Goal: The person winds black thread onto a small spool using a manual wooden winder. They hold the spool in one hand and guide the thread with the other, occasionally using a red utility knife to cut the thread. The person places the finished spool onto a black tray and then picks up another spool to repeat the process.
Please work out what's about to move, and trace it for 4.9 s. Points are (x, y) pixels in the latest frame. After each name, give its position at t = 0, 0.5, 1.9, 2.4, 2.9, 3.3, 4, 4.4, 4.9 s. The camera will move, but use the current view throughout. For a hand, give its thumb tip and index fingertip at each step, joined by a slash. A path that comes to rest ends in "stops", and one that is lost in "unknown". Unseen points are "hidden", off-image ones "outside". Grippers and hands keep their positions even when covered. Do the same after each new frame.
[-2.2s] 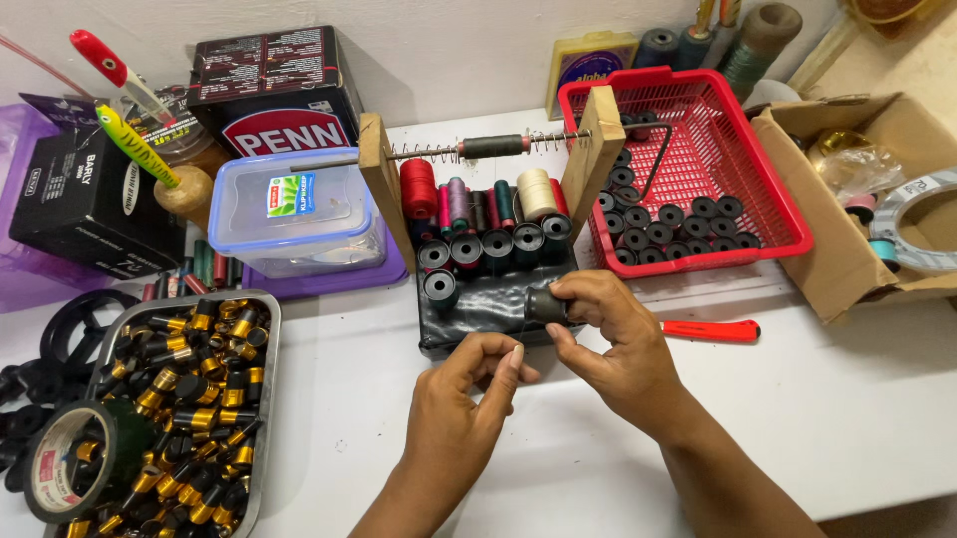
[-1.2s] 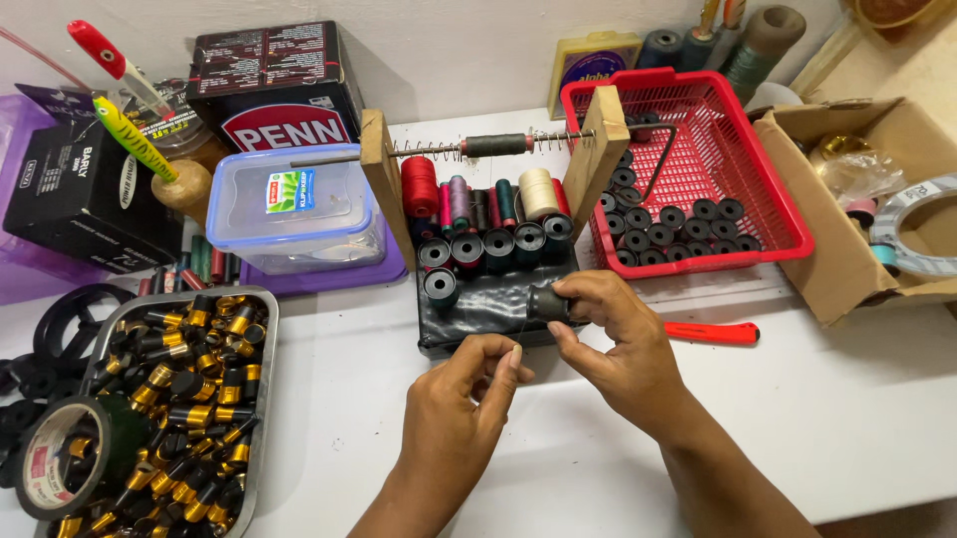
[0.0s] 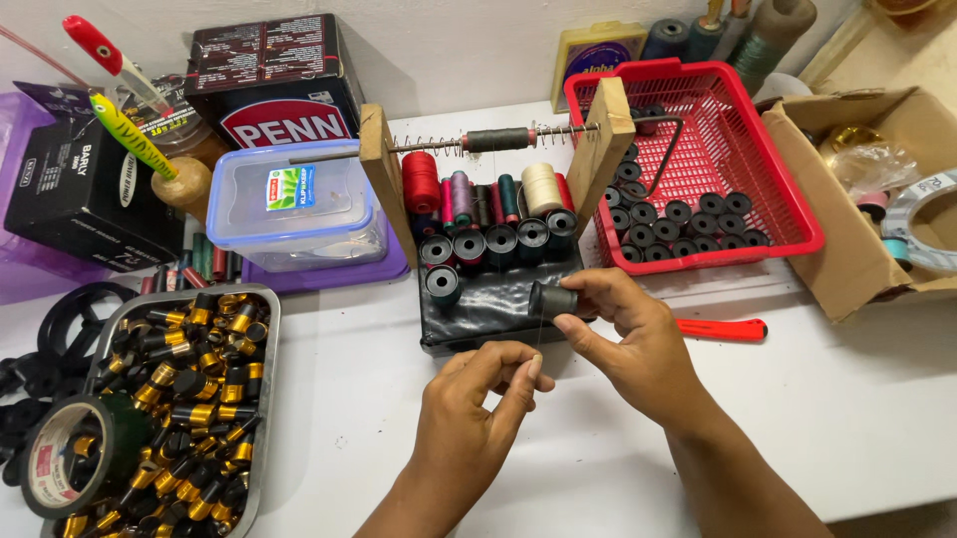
left hand: (537, 368)/(539, 372) (535, 362)/(535, 369) (548, 376)/(544, 323) (545, 376)/(543, 324) (548, 373)/(551, 361) (550, 374)/(551, 354) (555, 381)/(558, 360) (554, 378)/(558, 359) (547, 372)/(550, 357)
right hand: (560, 322)/(564, 288) (574, 309)/(568, 295) (561, 314)/(549, 280) (567, 304)/(553, 283) (556, 318)/(556, 281) (563, 312)/(551, 275) (560, 317)/(553, 278) (548, 333)/(545, 298) (561, 316)/(556, 284)

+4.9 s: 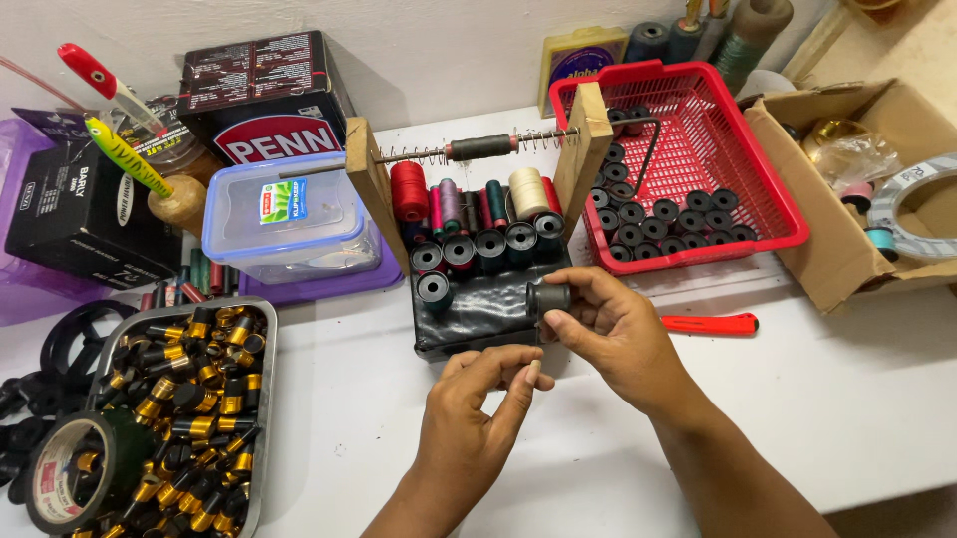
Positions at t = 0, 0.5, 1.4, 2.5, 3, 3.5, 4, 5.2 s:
small black spool wound with dark thread: (549, 299) (549, 306) (534, 386) (574, 295) (568, 303) (537, 415) (550, 316) (546, 334)
left hand: (536, 373)/(539, 358) (539, 373)/(538, 349) (464, 333)/(466, 319) (520, 379)/(521, 374) (523, 375)/(525, 368) (470, 349)/(478, 337) (498, 374)/(500, 375) (526, 377)/(520, 341)
right hand: (549, 318)/(544, 287) (561, 309)/(550, 301) (547, 403)/(531, 379) (565, 318)/(583, 285) (583, 315)/(579, 293) (555, 429)/(549, 402) (552, 343)/(560, 307) (565, 329)/(562, 323)

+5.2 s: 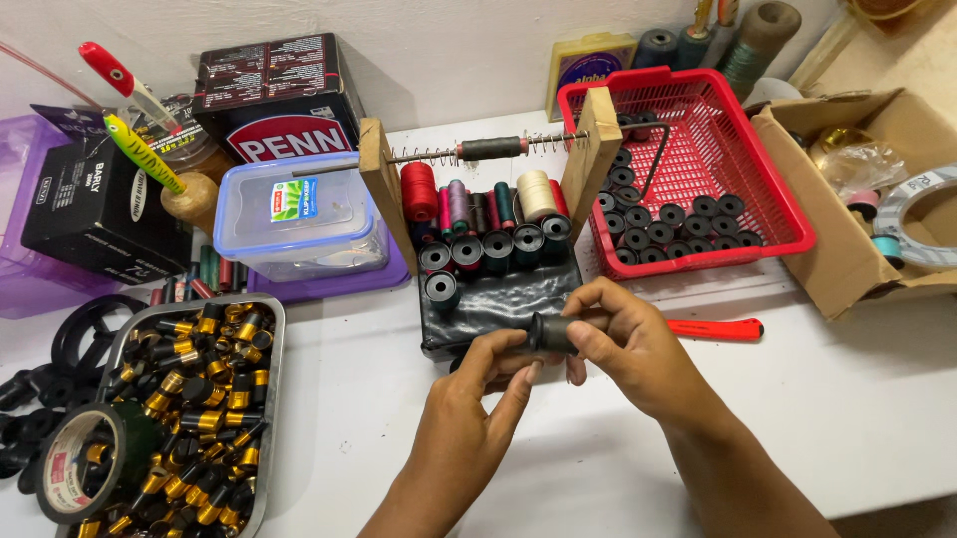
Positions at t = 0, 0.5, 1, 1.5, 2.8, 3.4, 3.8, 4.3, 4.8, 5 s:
small black spool wound with dark thread: (553, 333) (550, 350) (535, 352) (545, 333) stops
left hand: (534, 376)/(527, 339) (539, 380)/(531, 327) (526, 363)/(526, 339) (528, 366)/(514, 323) (541, 379)/(525, 323) stops
right hand: (572, 328)/(569, 323) (565, 323)/(563, 344) (528, 378)/(519, 334) (534, 357)/(539, 322) (535, 343)/(533, 307) (536, 345)/(533, 310) (535, 351)/(537, 308) (536, 344)/(536, 311) (532, 349)/(532, 313) (536, 352)/(534, 312)

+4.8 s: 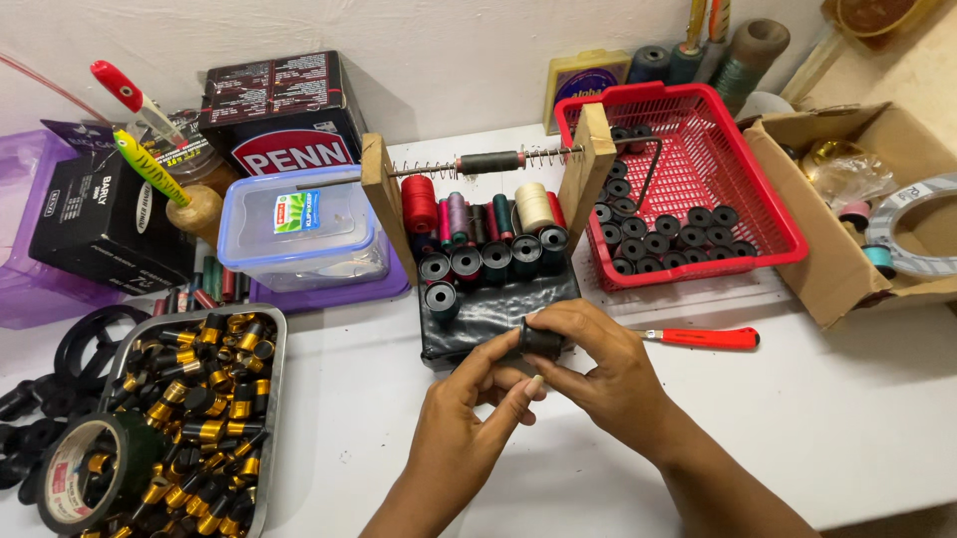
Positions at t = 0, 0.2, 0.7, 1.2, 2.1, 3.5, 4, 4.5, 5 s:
small black spool wound with dark thread: (541, 341) (542, 341) (543, 331) (533, 327) (549, 317) (547, 323) stops
left hand: (535, 387)/(525, 332) (536, 388)/(525, 335) (531, 382)/(524, 344) (522, 375)/(527, 383) (522, 372)/(526, 378) (542, 389)/(527, 333) stops
right hand: (531, 357)/(531, 322) (535, 361)/(533, 321) (544, 354)/(536, 314) (546, 353)/(539, 320) (557, 343)/(558, 306) (569, 318)/(537, 301) (545, 345)/(541, 301) (564, 328)/(542, 300) (543, 347)/(535, 312)

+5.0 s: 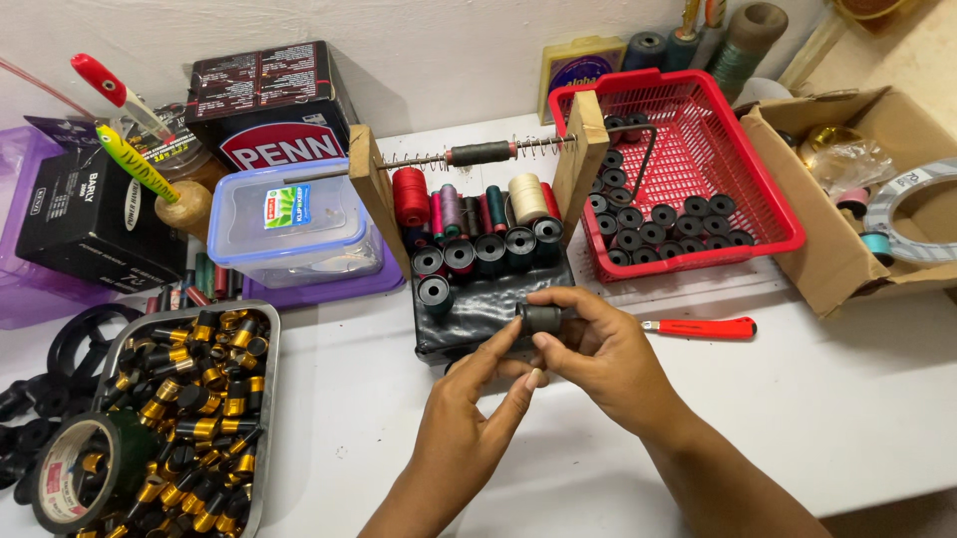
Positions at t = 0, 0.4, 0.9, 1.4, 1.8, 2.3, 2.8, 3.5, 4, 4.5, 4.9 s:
small black spool wound with dark thread: (540, 318) (538, 318) (540, 316) (556, 308) (552, 347) (539, 331) (550, 317) (558, 311) (553, 324) (545, 376) (523, 358)
left hand: (534, 381)/(520, 320) (534, 380)/(523, 320) (533, 381)/(520, 318) (525, 376)/(515, 314) (517, 368)/(508, 312) (478, 366)/(481, 363) (488, 370)/(494, 372) (506, 371)/(511, 371) (512, 370)/(508, 329) (506, 367)/(503, 319) (455, 352)/(452, 339)
right hand: (536, 340)/(528, 304) (545, 332)/(529, 301) (546, 336)/(530, 295) (565, 318)/(553, 292) (572, 352)/(558, 330) (543, 360)/(546, 323) (552, 340)/(556, 312) (559, 335)/(571, 297) (569, 331)/(563, 312) (564, 378)/(554, 360) (530, 384)/(533, 354)

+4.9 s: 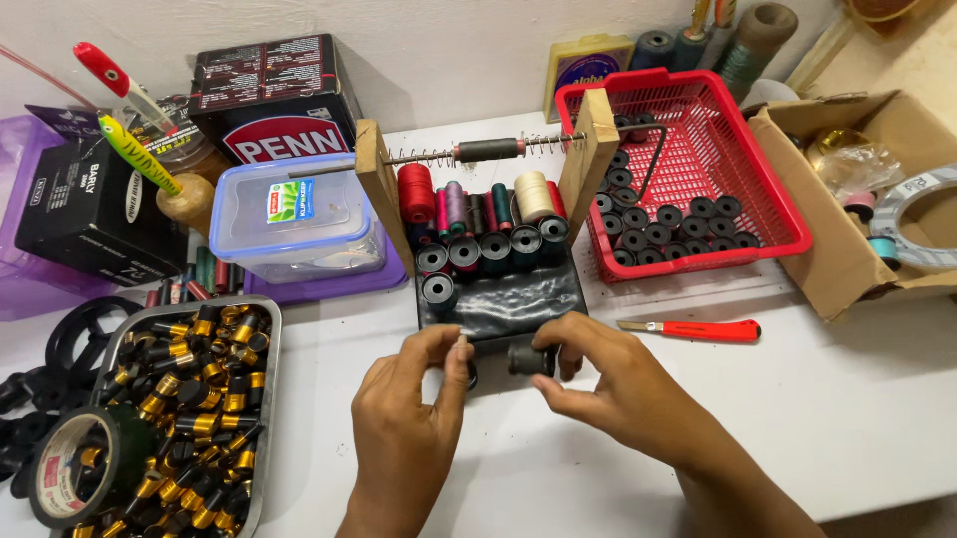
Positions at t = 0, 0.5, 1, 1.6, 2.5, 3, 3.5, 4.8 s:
small black spool wound with dark thread: (529, 359) (553, 313) (563, 308) (570, 305) (563, 333) (540, 423) (545, 325) (561, 319)
left hand: (462, 352)/(459, 339) (489, 372)/(494, 372) (515, 375)/(516, 367) (512, 377)/(513, 330) (508, 372)/(512, 332) (483, 355)/(479, 313) (490, 376)/(496, 376) (508, 379)/(512, 382)
right hand: (537, 385)/(539, 355) (556, 337)/(565, 311) (565, 333)/(569, 301) (581, 321)/(578, 298) (585, 329)/(575, 334) (562, 440)/(546, 407) (554, 357)/(555, 318) (581, 328)/(580, 318)

